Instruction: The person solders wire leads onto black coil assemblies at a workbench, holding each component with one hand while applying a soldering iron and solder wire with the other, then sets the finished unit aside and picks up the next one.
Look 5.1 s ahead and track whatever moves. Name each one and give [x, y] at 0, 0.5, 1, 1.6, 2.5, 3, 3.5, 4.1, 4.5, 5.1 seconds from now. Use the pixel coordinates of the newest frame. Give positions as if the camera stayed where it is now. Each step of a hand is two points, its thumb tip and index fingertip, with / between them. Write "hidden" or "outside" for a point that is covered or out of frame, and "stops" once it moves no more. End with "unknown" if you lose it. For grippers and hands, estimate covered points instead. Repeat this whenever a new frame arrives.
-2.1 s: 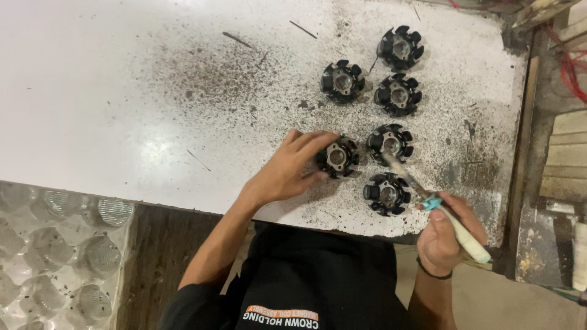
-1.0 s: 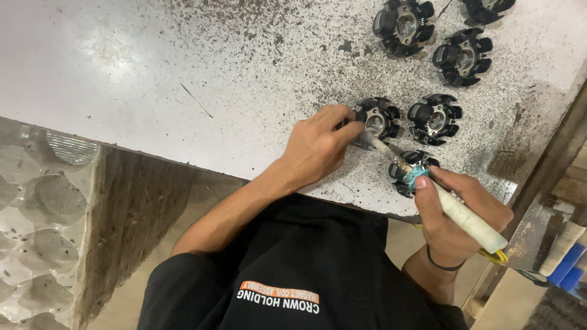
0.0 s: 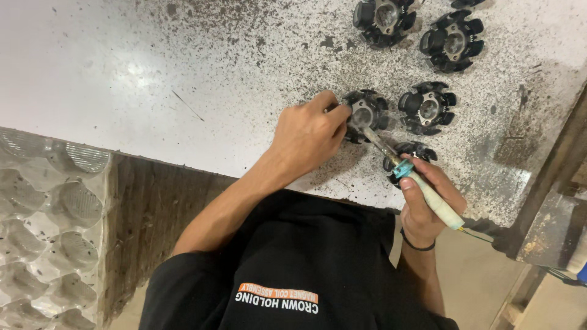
soldering iron with teal collar: [408, 174] [407, 173] [406, 174] [407, 175] [464, 161] [447, 162] [447, 161] [452, 157] [454, 155] [453, 147]
black coil assembly: [364, 116] [363, 117] [362, 118] [362, 119] [353, 120] [348, 99] [348, 99] [360, 53] [369, 34] [374, 29]
black coil assembly: [384, 17] [384, 17] [384, 17] [384, 17] [384, 17] [376, 26] outside outside stops
left hand: [341, 122]/[344, 114] [340, 130]/[345, 119] [335, 130]/[345, 117] [336, 131]/[345, 118] [350, 149]/[347, 86] [349, 71]/outside unknown
right hand: [406, 179]/[417, 162] [408, 180]/[419, 163] [407, 184]/[418, 166] [408, 185]/[420, 166] [466, 173]/[482, 158] [448, 173]/[462, 160] [447, 169]/[462, 159] [453, 166]/[467, 156] [455, 164]/[470, 151] [455, 156]/[472, 144]

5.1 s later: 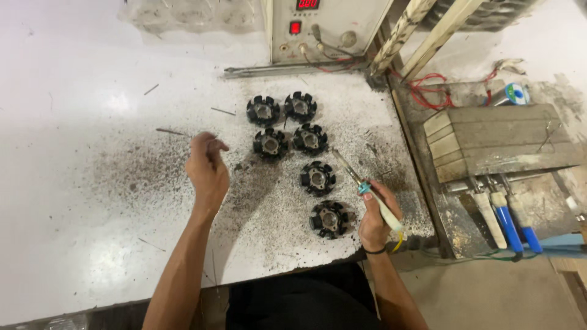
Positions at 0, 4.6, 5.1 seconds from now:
left hand: [210, 145]/[212, 137] outside outside

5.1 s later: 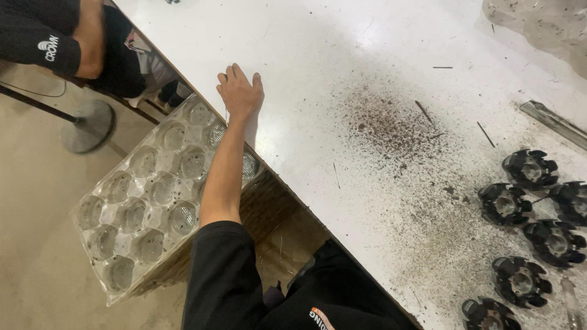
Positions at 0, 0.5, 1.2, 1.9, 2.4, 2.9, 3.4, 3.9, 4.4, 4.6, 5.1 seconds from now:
thin solder wire: hidden hidden [306, 101] [386, 93] [325, 171] [329, 210] [344, 198] [331, 226] [340, 211] [353, 193] [356, 216]
black coil assembly: hidden hidden [370, 110] [419, 129] [396, 192] [418, 215] [478, 241] stops
black coil assembly: hidden hidden [371, 74] [438, 91] [425, 160] [427, 160] [431, 159] [420, 261] [450, 275] stops
black coil assembly: hidden hidden [401, 49] [456, 59] [456, 132] [460, 139] [460, 139] [460, 139] [453, 139] [437, 132] [427, 231]
left hand: [260, 72]/[233, 60] [266, 72]/[228, 52] [404, 79]/[379, 33] [463, 104]/[467, 59] [440, 174]/[449, 133] [401, 235]/[414, 196] [452, 207]/[444, 172] [394, 274]/[411, 254] [440, 160]/[448, 142] [428, 157]/[423, 143] [413, 238]/[431, 227]

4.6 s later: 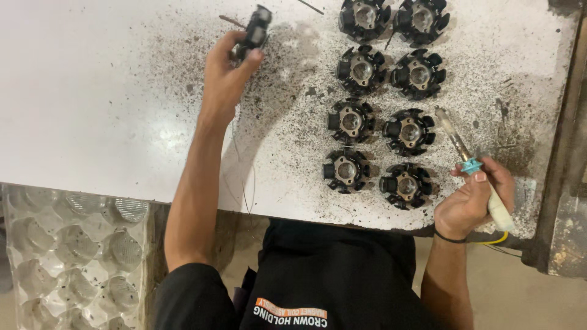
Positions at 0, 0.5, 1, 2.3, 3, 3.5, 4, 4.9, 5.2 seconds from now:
soldering iron with teal collar: [472, 168] [458, 194] [420, 179] [420, 241] [423, 223] [376, 200] [368, 201] [375, 186] [380, 184]
thin solder wire: [236, 151] [239, 182] [261, 180] [260, 209] hidden hidden [235, 214] [228, 204] [226, 200]
black coil assembly: [254, 34] [301, 151] hidden [305, 152] [305, 152] [308, 155] [306, 155] [291, 152] [301, 152]
left hand: [270, 64]/[258, 52] [303, 159]/[307, 140] [327, 148]/[334, 129] [322, 197]/[327, 179] [313, 191]/[319, 176] [282, 181]/[290, 164] [284, 181]/[290, 166] [264, 176]/[267, 166] [279, 157]/[285, 139]
right hand: [483, 176]/[491, 163] [467, 203]/[471, 187] [421, 180]/[433, 169] [420, 244]/[431, 231] [422, 221]/[434, 208] [375, 208]/[389, 190] [363, 202]/[379, 188] [375, 186]/[382, 173] [385, 190]/[387, 172]

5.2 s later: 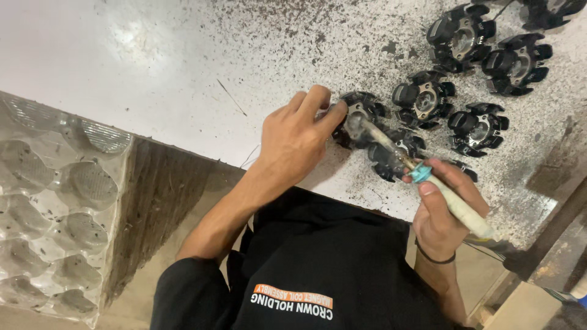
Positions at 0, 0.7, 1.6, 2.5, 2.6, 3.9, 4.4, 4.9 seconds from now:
soldering iron with teal collar: [424, 176] [406, 181] [407, 182] [472, 165] [468, 163] [465, 161] [459, 162] [461, 206]
left hand: [325, 119]/[345, 100] [330, 133]/[342, 116] [330, 129]/[340, 118] [399, 98]/[421, 82] [390, 101]/[409, 87] [393, 104]/[389, 103] [386, 100]/[398, 93] [367, 152]/[383, 139]
right hand: [430, 185]/[435, 165] [402, 188]/[414, 168] [406, 189]/[417, 168] [479, 176]/[489, 157] [473, 173]/[483, 156] [467, 170]/[476, 153] [466, 171]/[474, 154] [471, 216]/[483, 199]

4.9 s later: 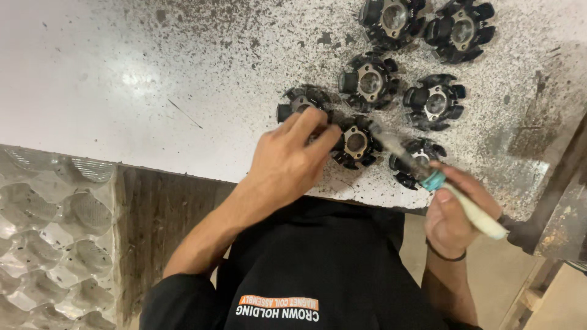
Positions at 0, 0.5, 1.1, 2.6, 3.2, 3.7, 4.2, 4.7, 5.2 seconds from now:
soldering iron with teal collar: [437, 182] [411, 195] [411, 191] [412, 194] [490, 148] [484, 146] [482, 143] stops
thin solder wire: hidden [261, 181] hidden hidden hidden hidden [230, 148] [231, 152] [230, 155]
black coil assembly: [305, 109] [305, 109] [305, 109] [305, 109] [288, 82] outside outside outside outside
left hand: [324, 143]/[334, 127] [330, 160]/[338, 147] [330, 161]/[341, 141] [330, 151]/[341, 141] [301, 106]/[280, 64] unknown
right hand: [448, 192]/[457, 172] [416, 204]/[421, 186] [418, 199]/[421, 180] [420, 203]/[425, 186] [499, 158]/[507, 140] [491, 157]/[501, 141] [490, 154]/[501, 141] [494, 149]/[508, 133] [494, 148]/[505, 131]

